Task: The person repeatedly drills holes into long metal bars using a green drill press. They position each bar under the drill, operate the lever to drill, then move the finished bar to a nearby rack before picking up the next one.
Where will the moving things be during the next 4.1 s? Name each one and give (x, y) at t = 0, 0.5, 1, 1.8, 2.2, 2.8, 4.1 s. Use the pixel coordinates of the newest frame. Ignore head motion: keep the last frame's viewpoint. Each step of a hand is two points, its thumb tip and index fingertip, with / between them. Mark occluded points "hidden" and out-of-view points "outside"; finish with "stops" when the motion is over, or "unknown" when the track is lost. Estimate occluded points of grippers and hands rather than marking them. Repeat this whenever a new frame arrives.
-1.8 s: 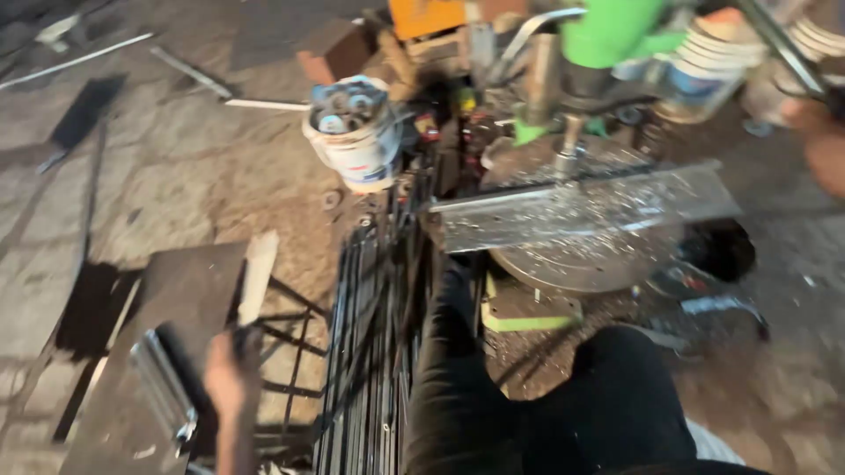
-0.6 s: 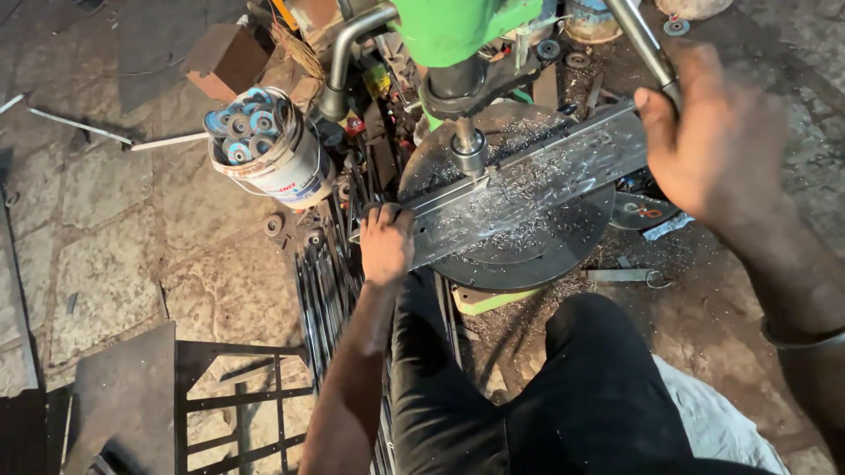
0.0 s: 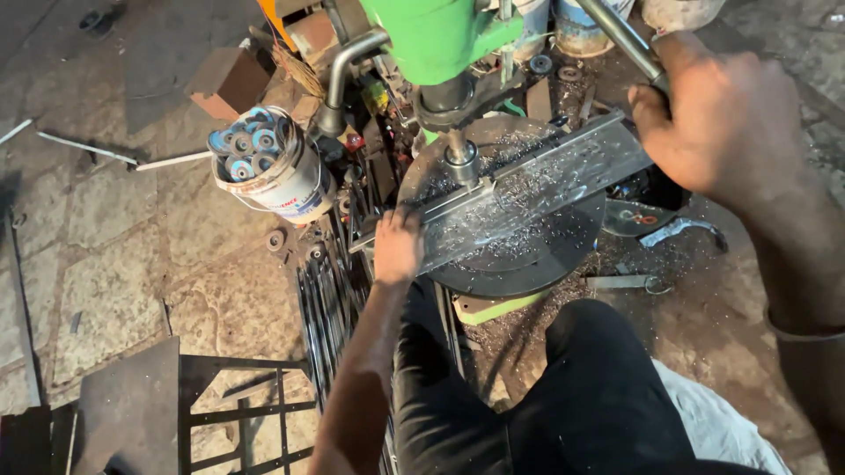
drill press feed lever: (621, 37) (640, 39) (629, 36) (636, 56) (634, 59) (601, 44) outside
right hand: (637, 93)/(664, 63) (644, 86)/(671, 60) (647, 99)/(679, 93) (626, 106)/(659, 111) (619, 105)/(647, 117) (581, 46)/(591, 41) (596, 40)/(588, 42)

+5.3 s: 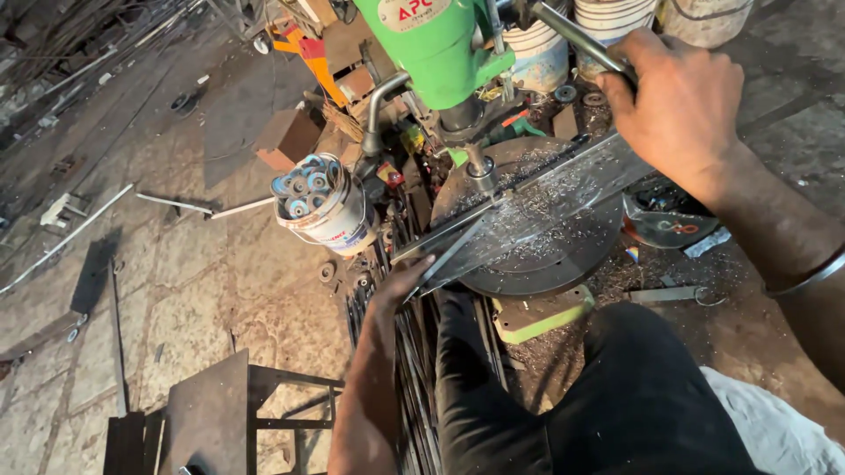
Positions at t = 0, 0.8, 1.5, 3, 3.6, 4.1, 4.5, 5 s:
short square metal bar: (444, 257) (444, 214) (469, 206) (471, 206) (482, 211) (469, 210) stops
drill press feed lever: (581, 40) (577, 58) (557, 63) (584, 69) (588, 79) (549, 78) (553, 48) (547, 38)
left hand: (431, 260)/(431, 259) (427, 238)/(416, 227) (444, 232)/(435, 222) (445, 230)/(439, 222) (433, 255)/(431, 242) (431, 246)/(427, 239) (427, 244)/(423, 234) (427, 249)/(423, 231)
right hand: (606, 80)/(624, 56) (584, 84)/(588, 71) (571, 88)/(579, 76) (602, 113)/(612, 100) (597, 123)/(608, 117) (559, 118)/(572, 116) (523, 66)/(536, 58) (523, 55)/(529, 47)

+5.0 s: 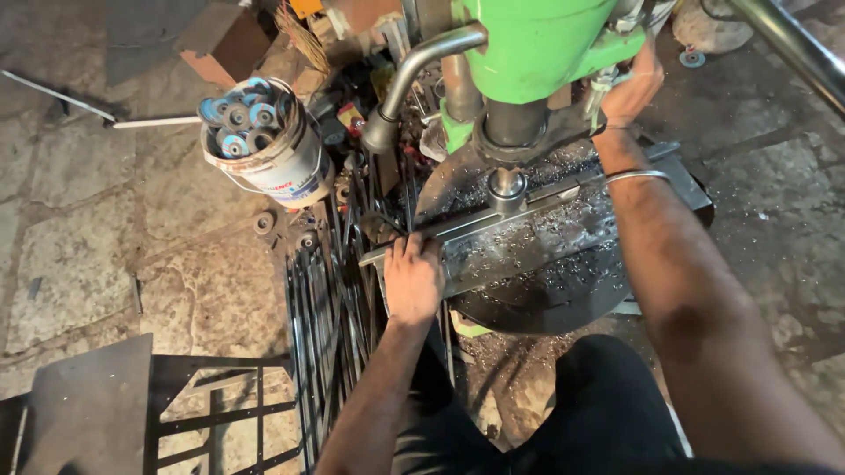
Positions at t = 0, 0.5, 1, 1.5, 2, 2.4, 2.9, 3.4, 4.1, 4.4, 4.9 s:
short square metal bar: (499, 216) (502, 214) (499, 216) (512, 220) (475, 293) (447, 337) (422, 286) (429, 267) (433, 261) (432, 264) (437, 267)
drill press feed lever: (652, 20) outside (702, 84) (774, 72) (756, 121) (732, 155) (769, 99) (737, 144) (700, 124) (703, 125) (761, 136)
left hand: (437, 262)/(434, 240) (439, 255)/(437, 238) (449, 245)/(440, 232) (484, 249)/(463, 231) (428, 352)/(418, 330) (489, 339)/(488, 321) (455, 296)/(435, 283) (425, 280)/(424, 264) (426, 277)/(428, 263) (427, 279)/(433, 265) (431, 284)/(436, 266)
right hand: (612, 36)/(622, 26) (589, 18)/(599, 17) (689, 156)/(732, 124) (772, 152)/(805, 106) (754, 193)/(791, 162) (726, 222)/(767, 197) (750, 167)/(759, 148) (725, 203)/(756, 191) (702, 207)/(731, 212) (708, 208)/(740, 220) (752, 208)/(766, 205)

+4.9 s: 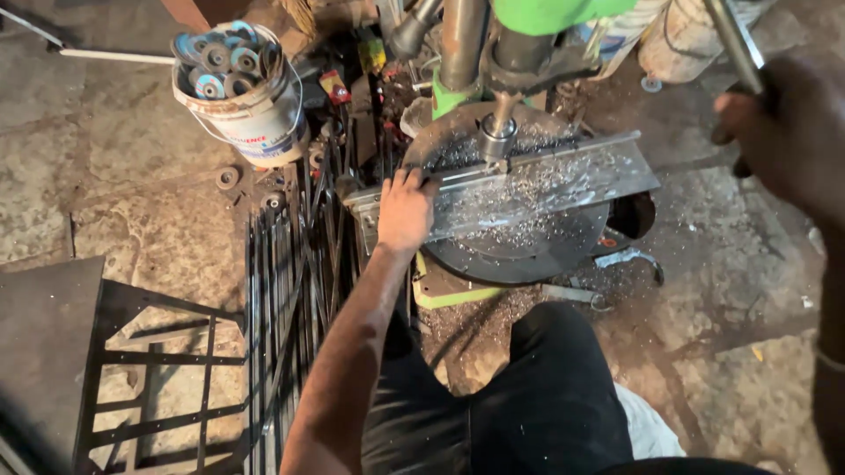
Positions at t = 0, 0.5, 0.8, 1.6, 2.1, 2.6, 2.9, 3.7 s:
short square metal bar: (437, 183) (437, 188) (436, 191) (452, 181) (453, 187) (481, 209) (480, 205) (450, 209)
drill press feed lever: (734, 42) (727, 51) (711, 57) (717, 68) (697, 72) hidden hidden (634, 42)
left hand: (430, 198)/(435, 183) (438, 199)/(436, 182) (441, 200)/(436, 183) (432, 200)/(426, 187) (434, 210)/(432, 197) (447, 231)/(447, 212) (447, 221)/(450, 204) (428, 234)/(425, 223)
right hand: (720, 102)/(729, 105) (714, 110)/(723, 124) (700, 118)/(717, 135) (693, 135)/(708, 143) (673, 129)/(689, 130) (515, 34)/(532, 26) outside (599, 73)/(620, 67)

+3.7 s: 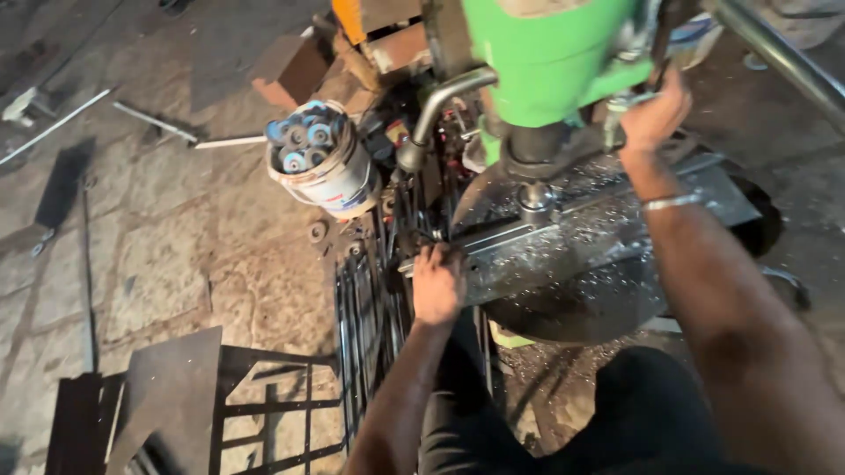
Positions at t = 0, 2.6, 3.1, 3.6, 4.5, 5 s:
short square metal bar: hidden (181, 464) (391, 295) (487, 272) (489, 274) (489, 252)
drill press feed lever: (660, 46) hidden hidden (806, 109) (830, 132) (817, 148)
left hand: (467, 268)/(463, 257) outside (363, 345)/(354, 337) (474, 289)/(470, 274) (470, 289)/(460, 271) (469, 274)/(466, 263)

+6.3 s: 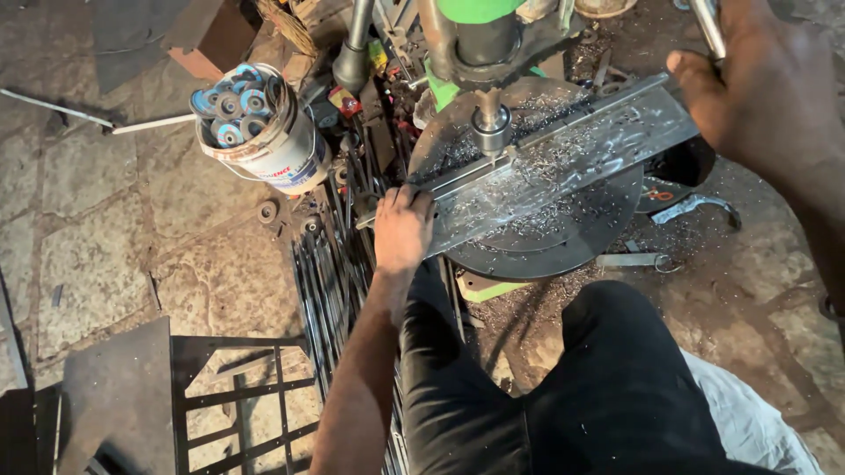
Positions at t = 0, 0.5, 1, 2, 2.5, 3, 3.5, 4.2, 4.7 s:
short square metal bar: (446, 186) (446, 186) (446, 187) (443, 181) (438, 182) (444, 176) (453, 182) (475, 183) (482, 176)
drill press feed lever: (708, 26) (709, 29) (686, 35) outside outside (689, 1) outside outside outside
left hand: (433, 206)/(428, 196) (434, 206)/(428, 194) (431, 209)/(425, 197) (423, 221)/(418, 200) (419, 211)/(415, 199) (424, 204)/(419, 196) (433, 208)/(411, 201) (451, 209)/(442, 200) (450, 203)/(436, 187)
right hand: (680, 60)/(719, 25) (673, 57)/(714, 31) (676, 63)/(685, 50) unknown

